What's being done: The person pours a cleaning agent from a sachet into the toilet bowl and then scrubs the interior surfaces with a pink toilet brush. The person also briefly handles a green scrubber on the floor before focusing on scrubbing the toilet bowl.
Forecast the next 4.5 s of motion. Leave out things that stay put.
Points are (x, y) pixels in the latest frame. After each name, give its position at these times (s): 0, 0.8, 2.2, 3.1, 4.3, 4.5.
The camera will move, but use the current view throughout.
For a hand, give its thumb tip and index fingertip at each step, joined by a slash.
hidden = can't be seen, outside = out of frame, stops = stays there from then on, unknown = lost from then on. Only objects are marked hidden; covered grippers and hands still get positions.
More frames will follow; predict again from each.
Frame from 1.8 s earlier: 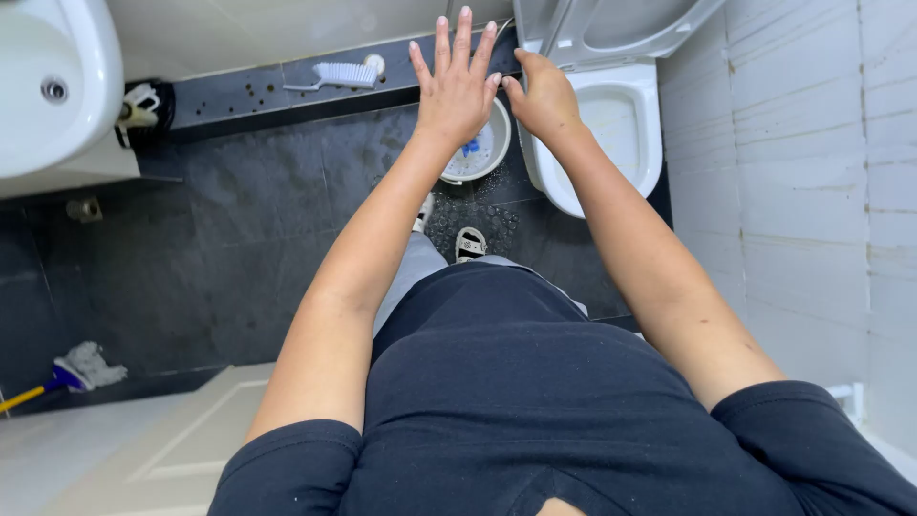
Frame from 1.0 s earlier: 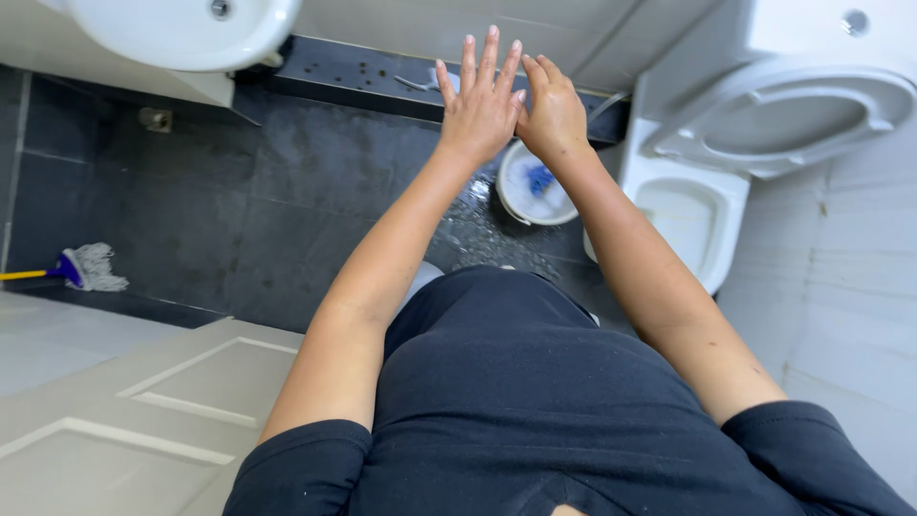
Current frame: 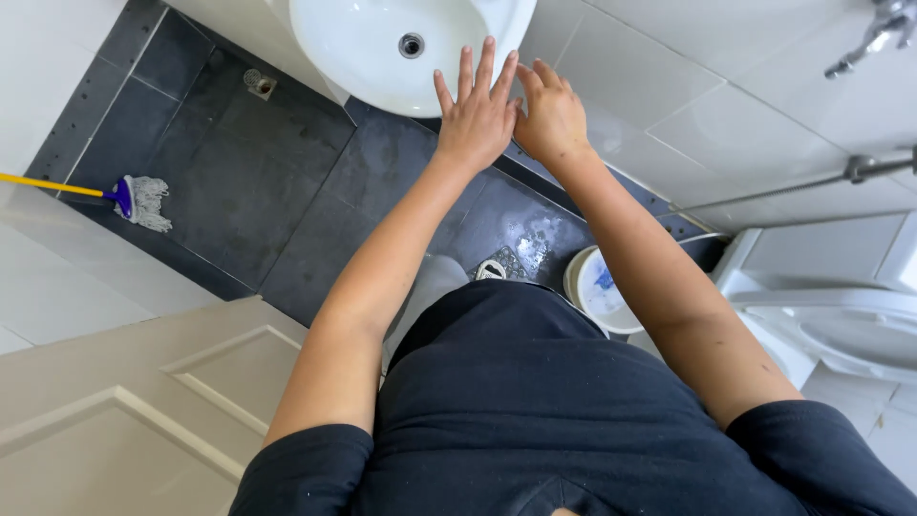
pink Surf detergent sachet: hidden outside outside outside (751, 415) (768, 490)
left hand: (515, 105)/(514, 52) (457, 56)/(462, 6) (443, 62)/(447, 11) (440, 51)/outside (714, 381)/(718, 382) (739, 449)/(745, 453)
right hand: (521, 107)/(520, 65) (465, 60)/(469, 15) (482, 29)/(498, 1) (445, 47)/(459, 8) (703, 408)/(722, 400) (717, 477)/(750, 481)

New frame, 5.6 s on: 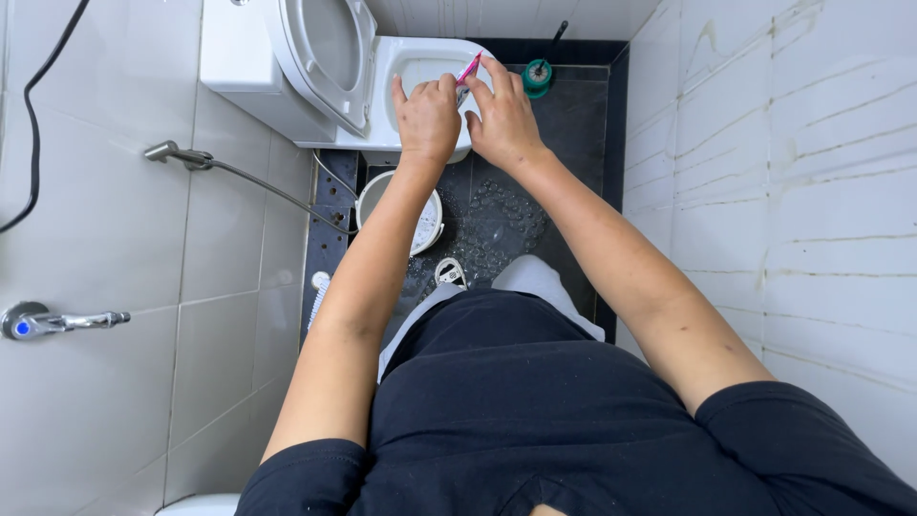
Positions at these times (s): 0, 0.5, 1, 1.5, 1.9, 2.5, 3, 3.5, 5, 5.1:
pink Surf detergent sachet: (467, 77) (482, 35) (514, 9) outside (530, 4) (539, 8) (537, 17) (545, 7) (490, 26) (477, 26)
left hand: (445, 95)/(447, 93) (456, 52)/(458, 48) (491, 15)/(490, 6) (483, 24)/(476, 14) (483, 38)/(472, 23) (479, 39)/(469, 27) (479, 36)/(469, 24) (476, 35)/(466, 22) (447, 62)/(435, 51) (440, 70)/(428, 59)
right hand: (470, 118)/(466, 81) (494, 71)/(513, 49) (525, 12)/(502, 20) outside outside (548, 3)/outside (544, 15)/(547, 1) (553, 2)/outside (498, 23)/(503, 13) (486, 22)/(490, 14)

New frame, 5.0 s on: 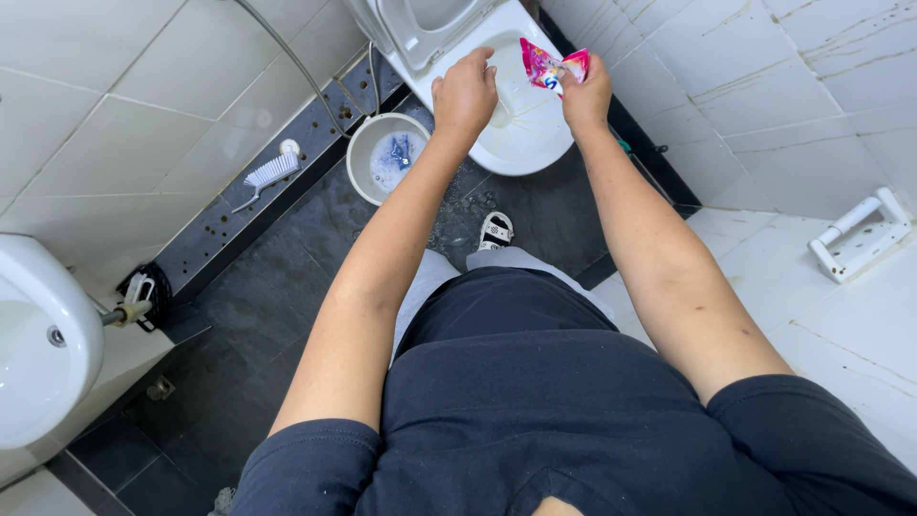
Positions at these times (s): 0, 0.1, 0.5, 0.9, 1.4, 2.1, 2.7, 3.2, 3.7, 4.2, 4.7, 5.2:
pink Surf detergent sachet: (552, 67) (542, 58) (523, 33) (538, 10) (575, 10) (601, 54) (605, 78) (599, 80) (624, 84) (615, 73) (592, 72) (585, 58)
left hand: (490, 70)/(489, 51) (480, 70)/(478, 51) (456, 68)/(452, 51) (445, 67)/(443, 50) (469, 65)/(467, 48) (515, 93)/(542, 45) (521, 106)/(551, 59) (514, 105)/(542, 57) (517, 107)/(543, 59) (517, 106)/(541, 59) (506, 103)/(526, 55) (499, 105)/(519, 57)
right hand: (560, 71)/(569, 67) (552, 61)/(559, 59) (534, 33)/(542, 31) (546, 11)/(556, 11) (580, 11)/(592, 6) (614, 56)/(623, 58) (613, 80)/(621, 76) (607, 80)/(616, 80) (635, 84)/(644, 86) (625, 72)/(635, 75) (601, 67)/(613, 69) (591, 56)/(602, 57)

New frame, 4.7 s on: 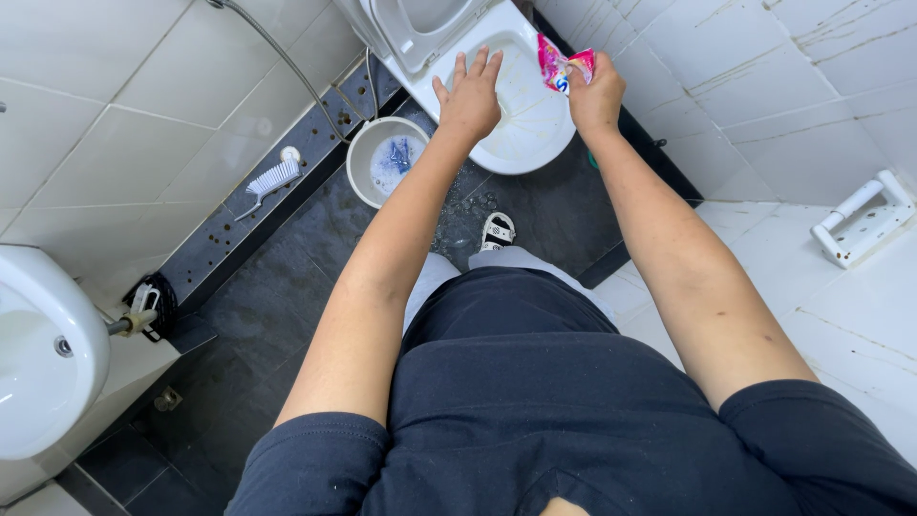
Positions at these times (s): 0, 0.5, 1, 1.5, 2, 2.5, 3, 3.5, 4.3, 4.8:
pink Surf detergent sachet: (563, 66) (556, 53) (547, 20) (557, 23) (580, 46) (581, 52) (569, 59) (521, 54) (357, 49) (289, 31)
left hand: (481, 98)/(498, 52) (475, 101)/(492, 54) (472, 103)/(485, 55) (470, 106)/(486, 59) (474, 102)/(492, 56) (476, 102)/(496, 57) (515, 95)/(508, 58) (519, 58)/(506, 67) (329, 57)/(330, 53) (248, 36)/(248, 25)
right hand: (572, 61)/(583, 63) (560, 50)/(572, 51) (549, 24)/(561, 23) (563, 18)/(574, 17) (586, 46)/(597, 48) (587, 54)/(596, 58) (584, 65)/(565, 63) (542, 51)/(514, 45) (353, 51)/(351, 46) (279, 24)/(278, 23)

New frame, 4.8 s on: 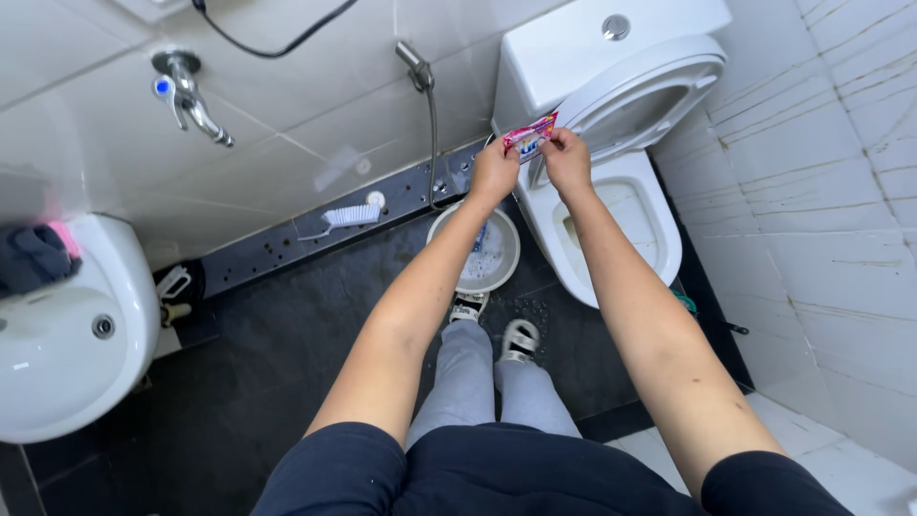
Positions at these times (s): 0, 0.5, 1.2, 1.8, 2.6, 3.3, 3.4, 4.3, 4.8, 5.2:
pink Surf detergent sachet: (530, 139) (440, 162) (391, 171) (399, 181) (491, 131) stops
green scrubber with black handle: (685, 302) (685, 302) (685, 302) (685, 302) (685, 302) (685, 302) (685, 302) (685, 302) (685, 302) (653, 281)
left hand: (516, 146)/(516, 135) (425, 167)/(426, 161) (386, 177)/(384, 178) (394, 186)/(390, 185) (470, 200)/(462, 172) (674, 279)/(702, 254) (680, 286)/(712, 265) (688, 281)/(719, 277) (688, 281)/(715, 278) (688, 285)/(715, 284)
right hand: (542, 142)/(540, 140) (449, 156)/(448, 156) (404, 172)/(406, 174) (412, 183)/(412, 180) (472, 199)/(475, 173) (681, 283)/(707, 263) (688, 290)/(717, 274) (703, 295)/(727, 285) (691, 294)/(714, 287) (679, 303)/(682, 301)

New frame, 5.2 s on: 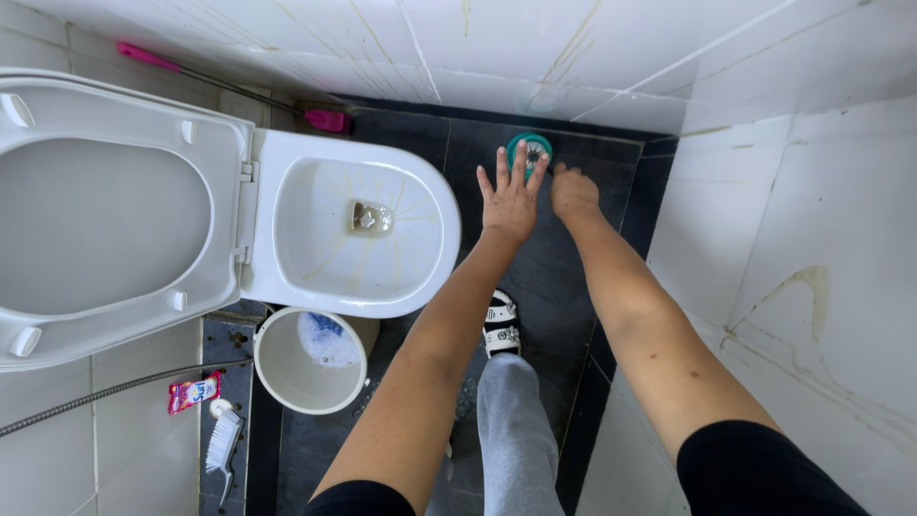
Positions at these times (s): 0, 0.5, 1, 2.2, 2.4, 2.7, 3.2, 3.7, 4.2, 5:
left hand: (526, 193)/(544, 152) (530, 216)/(547, 172) (518, 230)/(533, 189) (518, 234)/(533, 192) (518, 234)/(531, 192) (517, 233)/(530, 191) (521, 240)/(533, 195) (506, 239)/(515, 189) (445, 223)/(427, 177) (298, 180)/(255, 137)
right hand: (556, 185)/(559, 173) (572, 173)/(580, 160) (579, 185)/(585, 170) (553, 181)/(555, 167) (559, 175)/(560, 167) (560, 167)/(559, 160) (561, 172)/(567, 138) (552, 190)/(566, 153) (440, 193)/(442, 150) (294, 159)/(264, 107)

